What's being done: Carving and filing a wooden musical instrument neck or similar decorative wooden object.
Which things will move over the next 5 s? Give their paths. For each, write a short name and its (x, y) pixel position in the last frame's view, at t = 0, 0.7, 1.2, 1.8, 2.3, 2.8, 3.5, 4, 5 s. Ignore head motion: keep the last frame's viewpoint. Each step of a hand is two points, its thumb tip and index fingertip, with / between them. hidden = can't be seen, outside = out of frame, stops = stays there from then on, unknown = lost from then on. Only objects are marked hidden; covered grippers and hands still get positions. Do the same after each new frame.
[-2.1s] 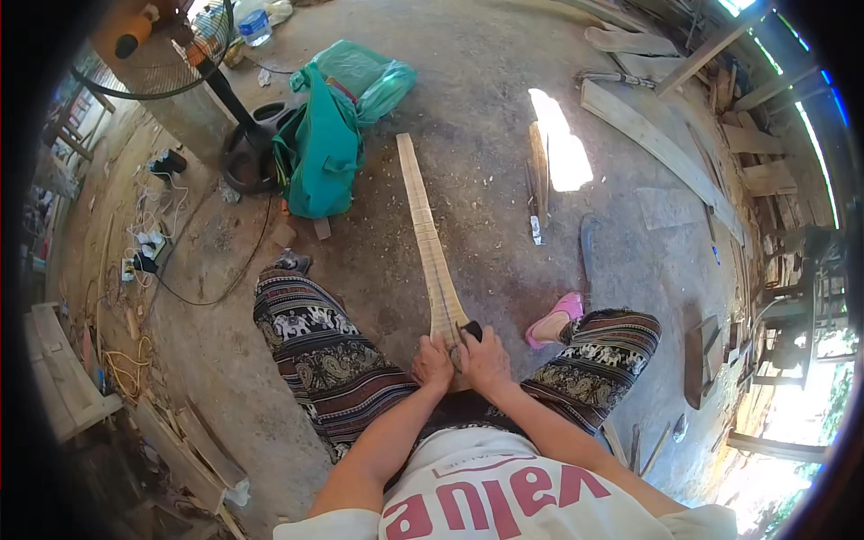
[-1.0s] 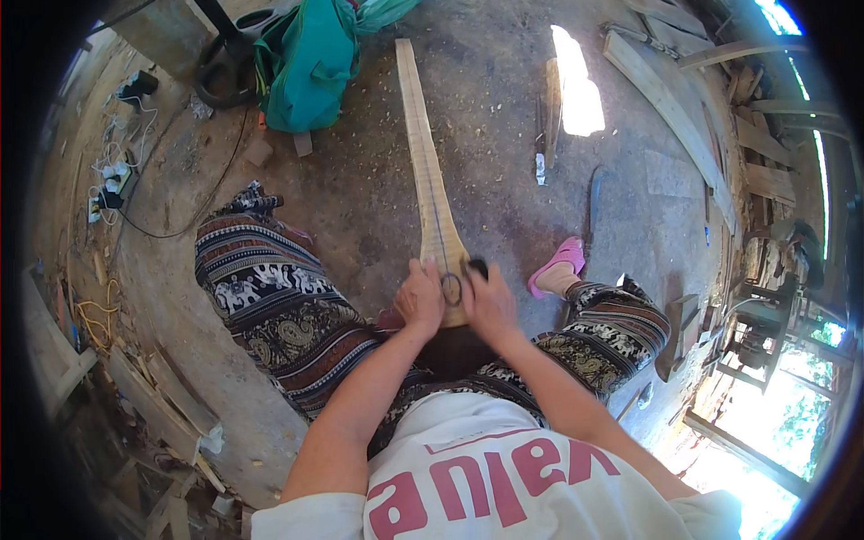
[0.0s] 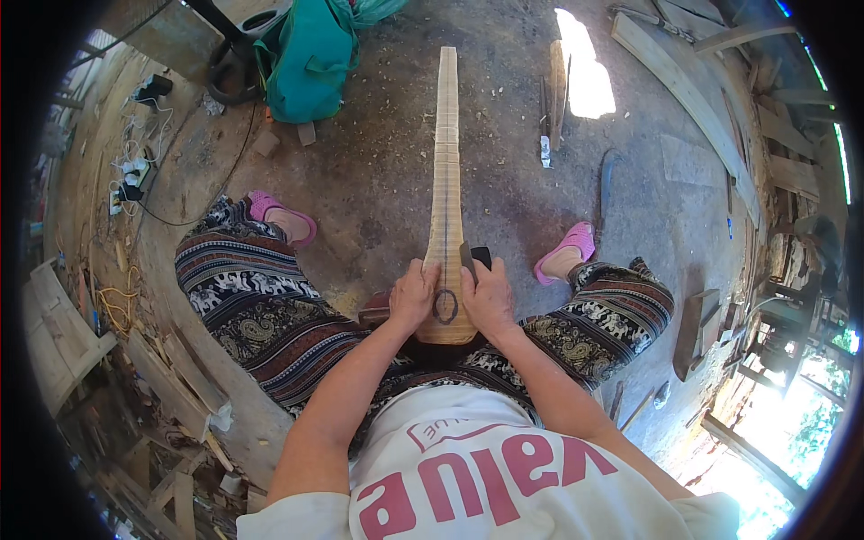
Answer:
long-necked wooden instrument blank: (445, 202) (445, 198) (444, 195) (450, 185) (451, 199) (448, 193) (431, 155) (451, 188) (452, 161)
black sanding block with sandpaper: (477, 259) (469, 287) (465, 266) (467, 198) (492, 197) (452, 242) (422, 175) (454, 212) (454, 175)
left hand: (434, 263)/(421, 273) (438, 263)/(424, 273) (437, 262)/(423, 269) (444, 262)/(430, 270) (444, 258)/(431, 262) (457, 325)/(421, 279) (433, 320)/(433, 277) (445, 323)/(430, 296) (454, 329)/(425, 293)
right hand: (465, 272)/(472, 262) (460, 301)/(462, 286) (456, 281)/(459, 272) (458, 213)/(463, 201) (478, 203)/(486, 202) (441, 253)/(449, 248) (416, 180)/(429, 179) (440, 226)/(447, 224) (448, 195)/(454, 195)

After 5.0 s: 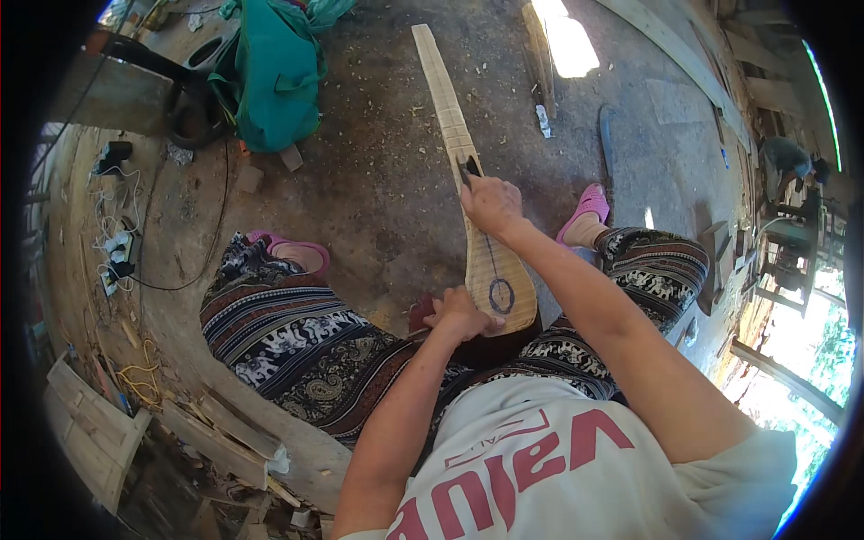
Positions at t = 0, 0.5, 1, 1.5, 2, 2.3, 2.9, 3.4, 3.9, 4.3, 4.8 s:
long-necked wooden instrument blank: (462, 155) (465, 171) (469, 186) (470, 190) (472, 190) (467, 193) (471, 197) (469, 190) (469, 177) stops
black sanding block with sandpaper: (468, 170) (478, 184) (475, 226) (479, 253) (522, 170) (530, 230) (496, 234) (471, 255) (471, 228) (489, 205) (481, 245)
left hand: (504, 328)/(463, 297) (505, 327)/(463, 295) (504, 328)/(464, 297) (504, 328)/(464, 297) (499, 328)/(471, 293) (482, 321)/(470, 293) (491, 317)/(478, 292) (486, 319)/(475, 292) (500, 316)/(480, 291) (495, 302)/(485, 275) (498, 293)/(477, 268)
right hand: (468, 193)/(472, 190) (472, 201)/(479, 197) (471, 245)/(476, 241) (473, 273)/(480, 266) (511, 167)/(515, 173) (523, 218)/(519, 231) (495, 260)/(495, 247) (474, 267)/(476, 260) (469, 250)/(473, 241) (485, 218)/(489, 211) (483, 253)/(481, 241)

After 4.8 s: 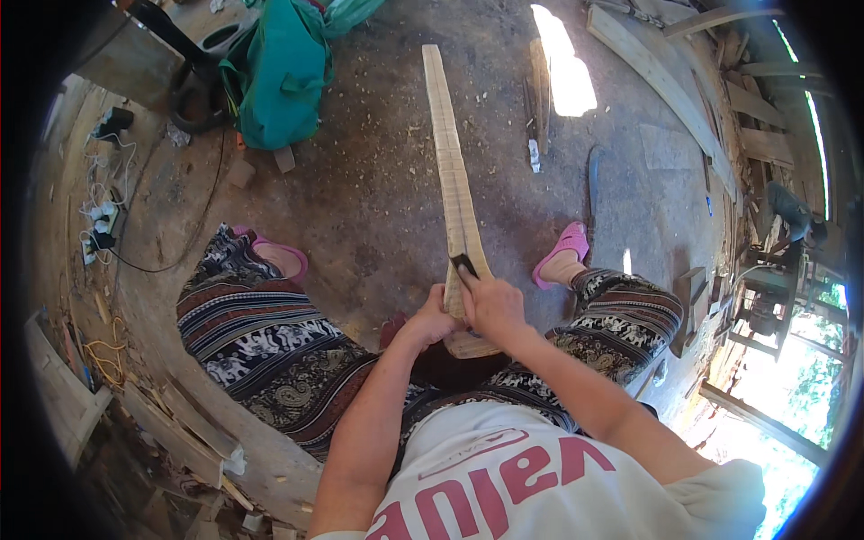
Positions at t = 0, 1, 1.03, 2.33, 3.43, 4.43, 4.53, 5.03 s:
long-necked wooden instrument blank: (456, 205) (463, 195) (462, 198) (471, 231) (467, 231) (472, 237) (457, 190) (468, 232)
black sanding block with sandpaper: (462, 267) (470, 263) (469, 248) (463, 154) (472, 170) (470, 167) (465, 197) (470, 162)
left hand: (473, 317)/(455, 290) (479, 323)/(461, 295) (480, 323)/(463, 297) (477, 339)/(479, 305) (476, 329)/(476, 308) stops
right hand: (463, 276)/(462, 263) (466, 264)/(467, 252) (464, 254)/(466, 242) (454, 173)/(460, 171) (462, 195)/(469, 195) (462, 193)/(466, 190) (460, 225)/(464, 221) (462, 188)/(470, 190)

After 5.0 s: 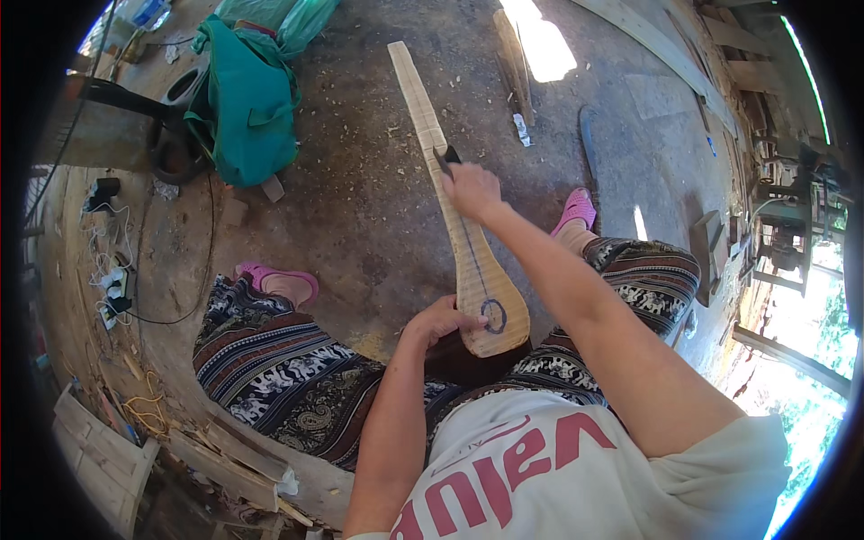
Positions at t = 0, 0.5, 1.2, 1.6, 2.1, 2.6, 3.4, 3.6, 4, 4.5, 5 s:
long-necked wooden instrument blank: (460, 229) (461, 218) (446, 207) (452, 213) (460, 215) (464, 221) (452, 203) (454, 209) (445, 190) (444, 191) (414, 161)
black sanding block with sandpaper: (447, 159) (450, 153) (462, 241) (453, 168) (445, 148) (447, 153) (470, 276) (456, 167) (458, 212) (466, 247) (508, 215)
left hand: (486, 325)/(485, 306) (484, 324)/(481, 304) (478, 325)/(478, 306) (487, 326)/(487, 303) (489, 327)/(487, 304) (489, 328)/(489, 304) (484, 326)/(484, 301) (488, 324)/(489, 298) (486, 327)/(487, 297) (476, 317)/(474, 293) (428, 276)/(421, 279)
right hand: (445, 187)/(454, 187) (447, 179)/(456, 178) (461, 256)/(466, 248) (451, 195)/(457, 192) (442, 174)/(452, 173) (447, 175)/(456, 173) (468, 285)/(467, 269) (456, 200)/(460, 191) (458, 229)/(462, 219) (466, 268)/(460, 251) (496, 210)/(504, 207)

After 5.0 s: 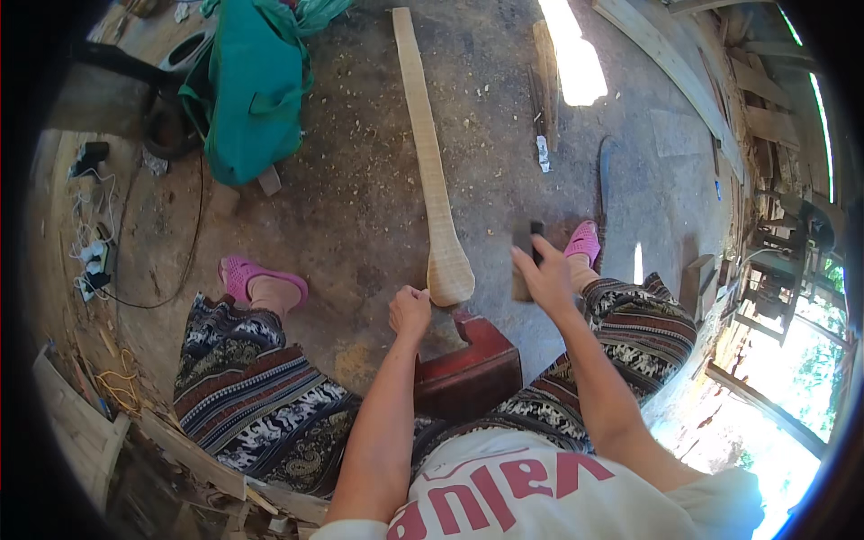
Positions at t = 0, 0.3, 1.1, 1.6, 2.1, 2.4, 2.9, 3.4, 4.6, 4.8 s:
long-necked wooden instrument blank: (431, 169) (422, 163) (420, 163) (450, 217) (467, 260) (468, 261) (470, 265) (482, 264) (480, 237) (485, 247)
black sanding block with sandpaper: (528, 256) (541, 263) (539, 250) (552, 257) (540, 268) (536, 270) (530, 278) (517, 314) (543, 290) (558, 290)
left hand: (428, 295)/(420, 296) (460, 273)/(426, 269) (440, 254)/(414, 233) (460, 304)/(461, 278) (450, 328)/(447, 309) (442, 330)/(437, 331) (466, 346)/(461, 339) (475, 350)/(472, 330) (472, 276)/(484, 275) (485, 310)/(491, 290)
right hand: (518, 250)/(524, 246) (533, 267)/(537, 260) (530, 256)/(529, 252) (546, 251)/(545, 244) (536, 261)/(536, 252) (528, 265)/(530, 254) (524, 283)/(528, 267) (507, 321)/(510, 309) (528, 297)/(537, 276) (547, 296)/(560, 277)

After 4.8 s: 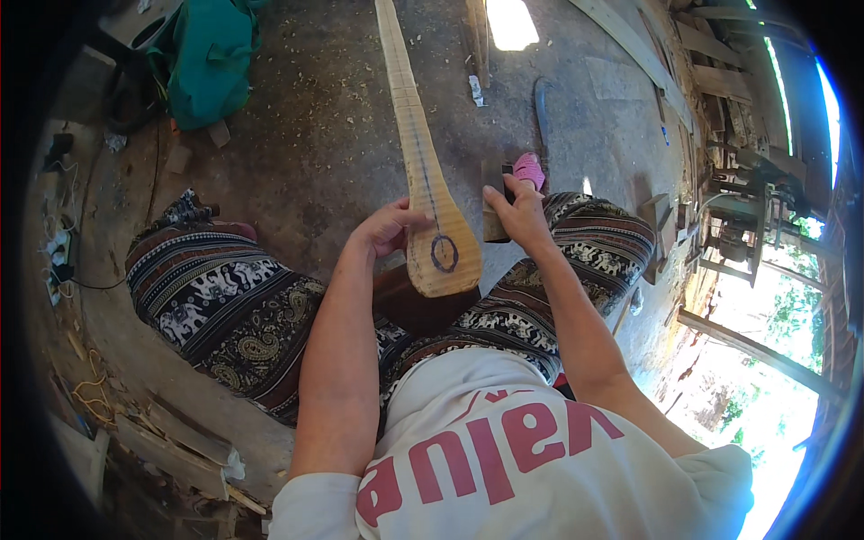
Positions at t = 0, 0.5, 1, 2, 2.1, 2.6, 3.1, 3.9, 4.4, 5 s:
long-necked wooden instrument blank: (421, 155) (412, 161) (410, 144) (411, 155) (411, 144) (421, 154) (405, 146) (420, 180) (423, 175) (413, 182)
black sanding block with sandpaper: (498, 185) (443, 196) (420, 183) (431, 223) (422, 165) (436, 195) (428, 207) (411, 109) (412, 102) (410, 124)
left hand: (428, 214)/(433, 201) (420, 218)/(424, 211) (425, 251)/(411, 237) (436, 273)/(425, 246) (440, 269)/(430, 243) (444, 257)/(437, 233) (428, 258)/(419, 231) (436, 256)/(426, 229) stops
right hand: (487, 189)/(499, 176) (439, 219)/(447, 207) (413, 211)/(419, 205) (427, 238)/(427, 222) (416, 184)/(420, 173) (429, 206)/(429, 191) (421, 216)/(423, 200) (405, 138)/(411, 133) (404, 127)/(412, 124) (407, 144)/(415, 140)

